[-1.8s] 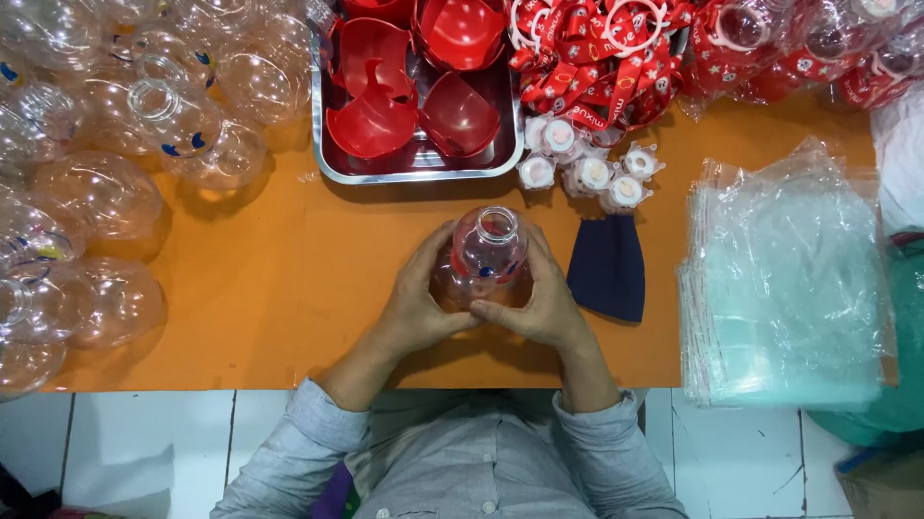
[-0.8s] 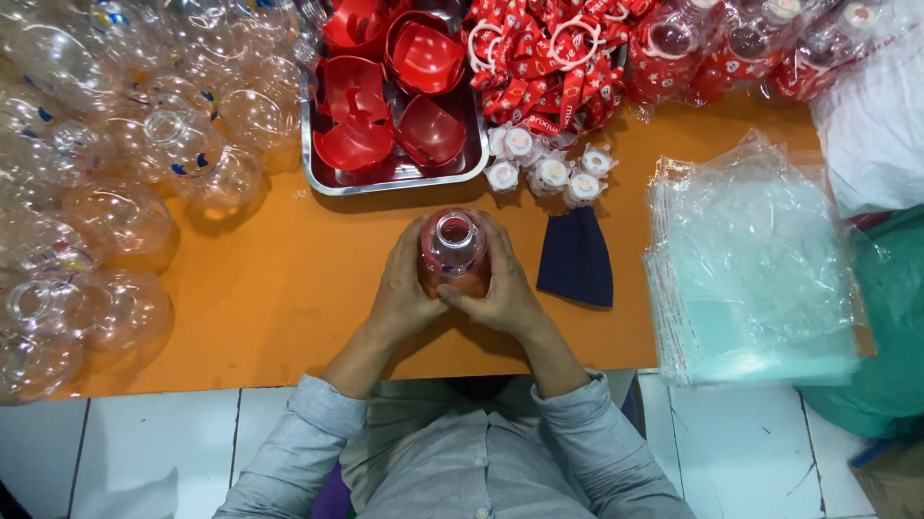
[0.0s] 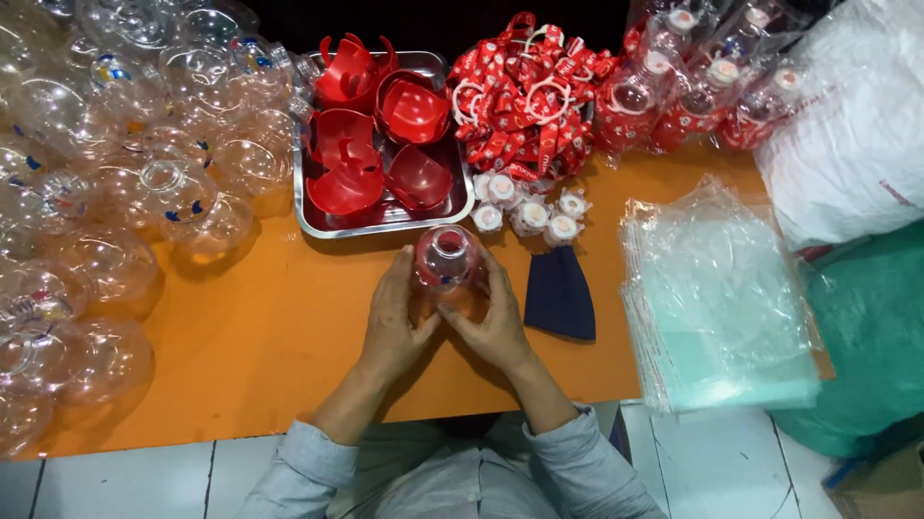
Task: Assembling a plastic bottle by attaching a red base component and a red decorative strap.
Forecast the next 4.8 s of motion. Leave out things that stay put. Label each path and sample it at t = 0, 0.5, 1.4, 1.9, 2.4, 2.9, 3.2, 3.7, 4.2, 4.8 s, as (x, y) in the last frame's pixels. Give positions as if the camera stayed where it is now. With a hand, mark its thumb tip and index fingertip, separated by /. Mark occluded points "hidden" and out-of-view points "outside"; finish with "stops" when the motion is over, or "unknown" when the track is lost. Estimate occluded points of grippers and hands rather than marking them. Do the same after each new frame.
clear plastic bottle with red base: (446, 271) (450, 246) stops
red printed strap with pink ring: (547, 110) (547, 110) (547, 110) (547, 110) (549, 92) (585, 24) (629, 4) (596, 180) (562, 292) (516, 290)
left hand: (438, 316)/(411, 249) (443, 306)/(404, 245) (435, 306)/(409, 246) (427, 306)/(401, 248) (423, 308)/(405, 248) (419, 304)/(405, 248) (416, 309)/(404, 250) (366, 282)/(374, 253) (504, 270)/(518, 259) (419, 245)/(428, 239)
right hand: (435, 311)/(478, 242) (450, 290)/(479, 240) (532, 189)/(535, 179) (551, 107)/(568, 107) (559, 84)/(558, 94) outside outside (637, 69)/(624, 94) (564, 214)/(546, 232) (578, 301)/(544, 287)

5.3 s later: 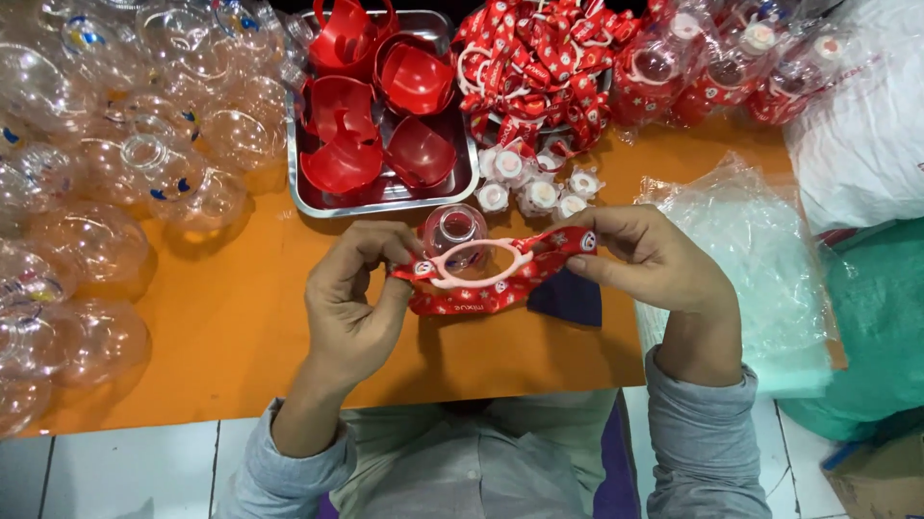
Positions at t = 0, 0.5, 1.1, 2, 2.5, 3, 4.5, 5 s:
red printed strap with pink ring: (484, 281) (471, 290) (497, 264) (448, 334) (456, 319) (445, 289) (453, 305) (428, 312)
left hand: (409, 259)/(408, 261) (476, 285)/(469, 253) (333, 260)/(334, 256) (465, 356)/(452, 340) (405, 316)/(400, 305) (334, 280)/(338, 268) (279, 264)/(303, 234) (252, 272)/(254, 246)
right hand: (566, 265)/(544, 243) (491, 286)/(466, 273) (723, 193)/(693, 190) (490, 310)/(474, 307) (520, 353)/(507, 276) (592, 253)/(571, 233) (682, 312)/(670, 303) (587, 326)/(607, 291)

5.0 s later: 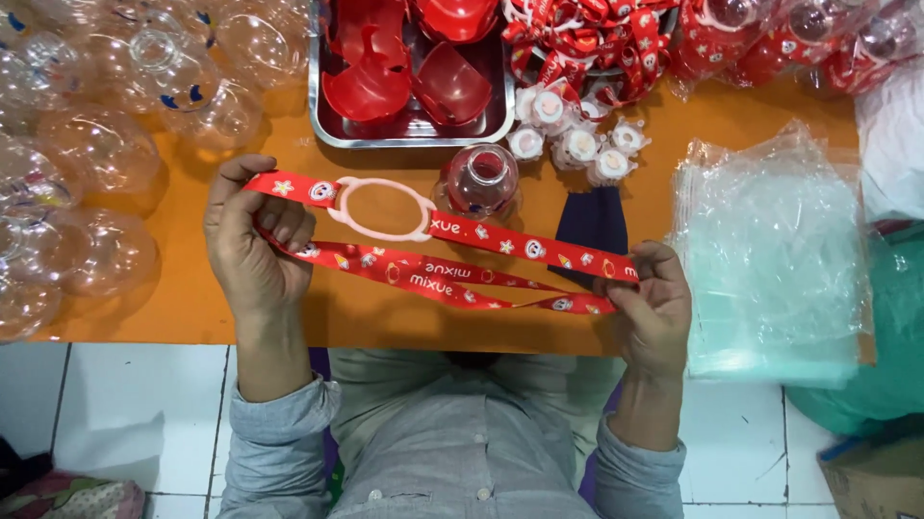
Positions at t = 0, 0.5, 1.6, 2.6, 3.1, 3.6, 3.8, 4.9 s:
red printed strap with pink ring: (448, 252) (464, 264) (553, 232) (566, 252) (548, 242) (536, 234) (519, 232) (507, 284)
left hand: (264, 190)/(267, 162) (401, 233)/(401, 207) (361, 209)/(363, 187) (378, 243)/(395, 237) (354, 267)/(356, 271) (343, 245)/(351, 234) (329, 236)/(345, 224) (384, 288)/(353, 236)
right hand: (612, 287)/(639, 252) (572, 265)/(611, 231) (797, 272)/(771, 261) (805, 232)/(774, 190) (789, 214)/(772, 194) (755, 204)/(751, 199) (732, 206)/(725, 196) (578, 245)/(567, 197)

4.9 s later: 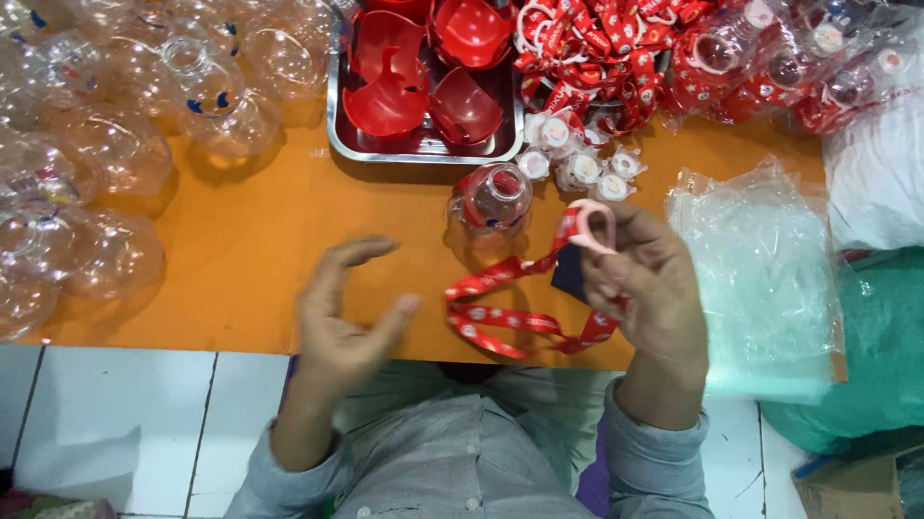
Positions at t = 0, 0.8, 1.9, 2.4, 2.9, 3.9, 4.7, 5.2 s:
red printed strap with pink ring: (534, 296) (496, 294) (499, 284) (494, 299) (496, 307) (492, 308) (482, 310) (479, 309)
left hand: (415, 296)/(387, 245) (480, 243)/(486, 256) (505, 182)/(499, 175) (484, 176)/(480, 185) (462, 184)/(458, 200) (466, 209)/(447, 206) (463, 197)/(447, 199) (444, 213)/(463, 184)
right hand: (605, 259)/(591, 216) (558, 247)/(559, 281) (535, 182)/(542, 199) (530, 184)/(522, 205) (531, 191)/(522, 215) (531, 219)/(539, 231) (524, 209)/(527, 222) (528, 243)/(535, 235)

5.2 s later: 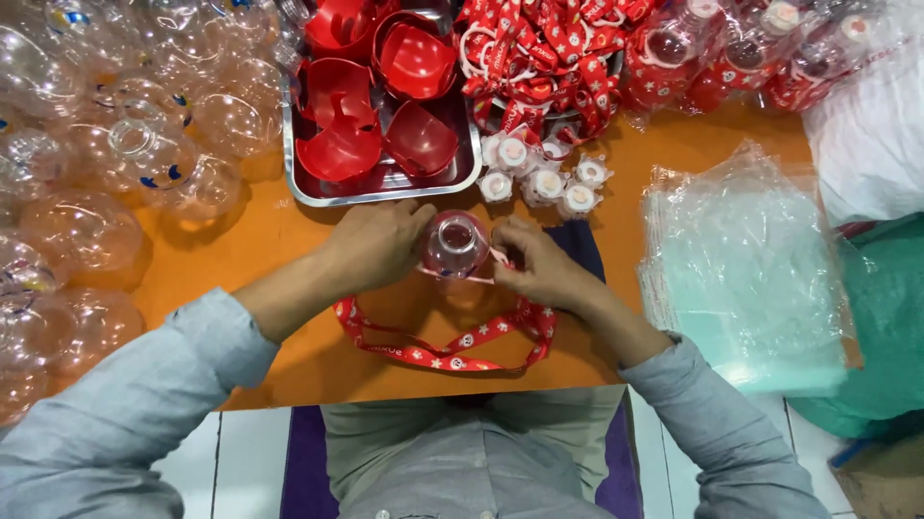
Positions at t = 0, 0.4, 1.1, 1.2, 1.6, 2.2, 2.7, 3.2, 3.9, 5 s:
clear plastic bottle with red base: (456, 251) (456, 251) (456, 251) (456, 251) (435, 257) (442, 254) (451, 256) (453, 263) (444, 261) (444, 261)
red printed strap with pink ring: (455, 343) (450, 348) (440, 346) (443, 347) (445, 344) (445, 344) (447, 343) (462, 303) (452, 301) (460, 306)
left hand: (410, 250)/(426, 219) (418, 247)/(398, 257) (420, 270)/(412, 271) (419, 273)/(414, 275) (414, 260)/(406, 264) (412, 253)/(408, 264) (417, 262)/(407, 266) (365, 262)/(365, 256) (314, 267)/(325, 247) (351, 308)/(358, 279)
right hand: (496, 271)/(502, 262) (479, 240)/(487, 256) (488, 282)/(497, 280) (492, 286)/(502, 279) (496, 247)/(507, 269) (500, 230)/(508, 256) (519, 245)/(531, 248) (557, 258)/(567, 255) (554, 260)/(572, 265) (361, 335)/(370, 305)

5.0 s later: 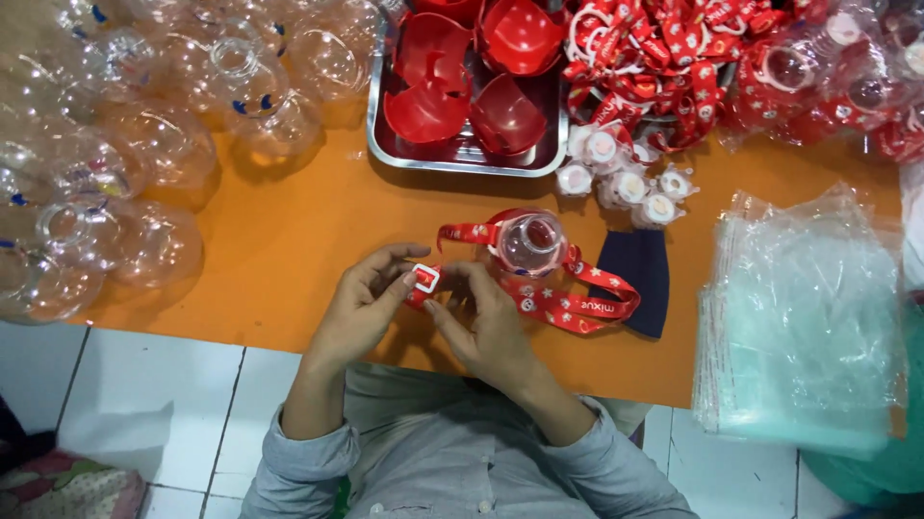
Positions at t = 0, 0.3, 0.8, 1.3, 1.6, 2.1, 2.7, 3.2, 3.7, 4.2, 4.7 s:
clear plastic bottle with red base: (527, 247) (527, 247) (527, 247) (527, 247) (527, 247) (527, 247) (527, 247) (527, 247) (527, 247) (496, 242) (521, 256)
red printed strap with pink ring: (527, 296) (554, 298) (496, 303) (479, 294) (477, 296) (478, 291) (506, 301) (491, 301) (539, 299) (477, 314) (519, 307)
left hand: (414, 275)/(425, 247) (406, 269)/(408, 217) (408, 253)/(393, 188) (409, 257)/(408, 224) (401, 257)/(406, 243) (362, 265)/(366, 265) (464, 268)/(454, 202) (451, 256)/(455, 249) (423, 253)/(439, 209) (403, 206)/(411, 175) (427, 217)/(434, 190)
right hand: (425, 304)/(438, 276) (418, 296)/(415, 245) (415, 287)/(410, 251) (413, 255)/(411, 227) (419, 249)/(419, 227) (444, 235)/(451, 212) (451, 228)/(462, 217) (487, 227)/(481, 231) (419, 311)/(423, 290) (456, 406)/(472, 398) (609, 369)/(612, 321)

